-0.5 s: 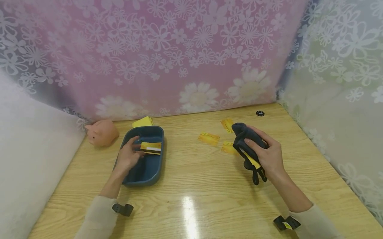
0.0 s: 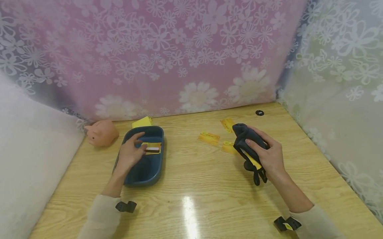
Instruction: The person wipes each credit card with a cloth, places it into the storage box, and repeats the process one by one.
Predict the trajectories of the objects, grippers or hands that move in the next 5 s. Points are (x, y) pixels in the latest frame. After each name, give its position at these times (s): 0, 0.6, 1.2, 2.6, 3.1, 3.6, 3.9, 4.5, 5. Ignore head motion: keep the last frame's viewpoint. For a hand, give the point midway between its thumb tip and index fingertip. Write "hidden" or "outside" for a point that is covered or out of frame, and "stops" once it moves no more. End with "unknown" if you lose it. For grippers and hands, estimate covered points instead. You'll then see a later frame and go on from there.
dark grey and yellow cloth: (249, 148) (252, 147) (254, 146) (242, 147) (218, 143) (205, 141) (207, 141) (218, 135) (234, 126)
yellow credit card: (209, 139) (209, 139) (209, 138) (207, 138) (203, 133) (206, 124) (207, 124) (198, 126) (198, 124)
left hand: (150, 138) (207, 135) (208, 134) (208, 137) (206, 132) (200, 128) (200, 129) (199, 127) (197, 125)
right hand: (252, 133) (256, 131) (258, 131) (246, 133) (220, 129) (205, 130) (206, 130) (217, 123) (235, 112)

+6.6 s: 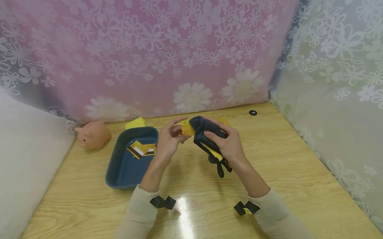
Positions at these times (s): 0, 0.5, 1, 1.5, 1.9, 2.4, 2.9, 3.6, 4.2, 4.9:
dark grey and yellow cloth: (208, 137) (218, 132) (217, 131) (202, 143) (213, 134) (227, 126) (227, 126) (226, 127) (219, 129) (201, 142)
yellow credit card: (191, 127) (191, 125) (191, 124) (201, 123) (192, 126) (190, 123) (190, 126) (193, 123) (193, 123) (200, 123)
left hand: (193, 126) (189, 124) (190, 124) (195, 127) (191, 124) (185, 122) (187, 125) (188, 123) (188, 121) (194, 126)
right hand: (208, 125) (219, 119) (219, 118) (201, 130) (213, 122) (229, 112) (230, 113) (229, 113) (222, 115) (201, 130)

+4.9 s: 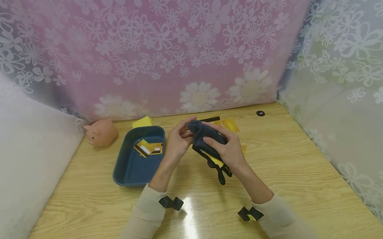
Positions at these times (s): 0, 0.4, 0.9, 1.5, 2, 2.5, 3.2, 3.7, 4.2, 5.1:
dark grey and yellow cloth: (208, 142) (210, 141) (221, 134) (234, 126) (215, 137) (212, 140) (235, 128) (223, 131) (207, 143) (226, 133)
yellow credit card: (207, 123) (208, 123) (202, 126) (202, 124) (201, 128) (210, 124) (202, 125) (203, 126) (209, 124) (201, 125)
right hand: (208, 130) (209, 130) (222, 121) (236, 113) (216, 125) (212, 128) (237, 115) (226, 118) (207, 132) (230, 120)

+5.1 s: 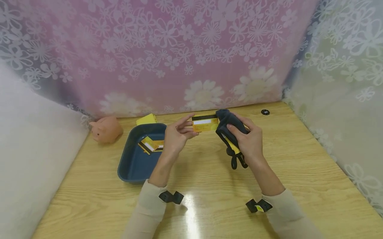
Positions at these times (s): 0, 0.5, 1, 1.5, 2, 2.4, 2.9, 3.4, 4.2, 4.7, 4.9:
dark grey and yellow cloth: (230, 131) (250, 138) (261, 142) (261, 143) (262, 143) (265, 142) (268, 144) (269, 145) (267, 146) (261, 146) (255, 148)
yellow credit card: (205, 123) (182, 126) (150, 131) (152, 144) (156, 146) stops
yellow credit card: (239, 148) (239, 148) (239, 148) (239, 148) (239, 148) (239, 148) (239, 148) (239, 148) (237, 154) (232, 153) (229, 149)
left hand: (200, 123) (176, 126) (146, 131) (145, 142) (149, 138) (171, 130) (215, 134) (235, 143) (235, 148) (232, 145) (226, 141)
right hand: (234, 118) (253, 125) (264, 129) (263, 129) (264, 129) (268, 129) (272, 130) (273, 131) (271, 132) (265, 133) (259, 133)

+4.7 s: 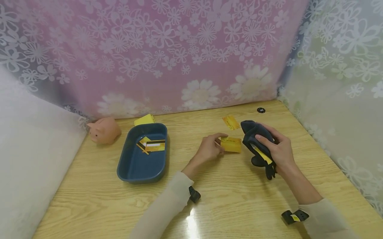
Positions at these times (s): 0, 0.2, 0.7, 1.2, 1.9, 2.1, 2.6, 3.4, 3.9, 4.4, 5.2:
dark grey and yellow cloth: (258, 143) (252, 144) (226, 146) (212, 150) (226, 149) (233, 146) (232, 146) (208, 153) (222, 148) (239, 143) (212, 152)
yellow credit card: (230, 144) (226, 140) (211, 137) (211, 131) (206, 139) (207, 139) (205, 136) (208, 134) (205, 137) (204, 135) (209, 133)
left hand: (230, 143) (224, 139) (211, 136) (204, 137) (204, 140) (203, 140) (202, 137) (202, 136) (203, 137) (200, 136) (204, 136)
right hand: (261, 129) (255, 130) (227, 132) (211, 138) (227, 137) (234, 134) (235, 134) (207, 143) (222, 137) (241, 131) (213, 140)

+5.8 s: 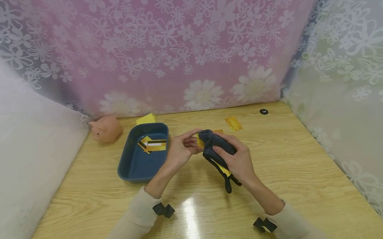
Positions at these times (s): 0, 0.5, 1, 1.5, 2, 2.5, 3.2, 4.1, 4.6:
dark grey and yellow cloth: (218, 151) (240, 143) (241, 142) (235, 130) (237, 127) (234, 129) (212, 144) (213, 144) (227, 134)
yellow credit card: (209, 137) (208, 139) (209, 140) (205, 138) (209, 134) (210, 130) (213, 125) (210, 126) (203, 127)
left hand: (206, 139) (204, 139) (203, 135) (202, 137) (204, 133) (207, 130) (206, 129) (205, 129) (199, 126)
right hand: (218, 140) (241, 131) (244, 128) (239, 117) (242, 114) (238, 115) (213, 132) (214, 131) (228, 122)

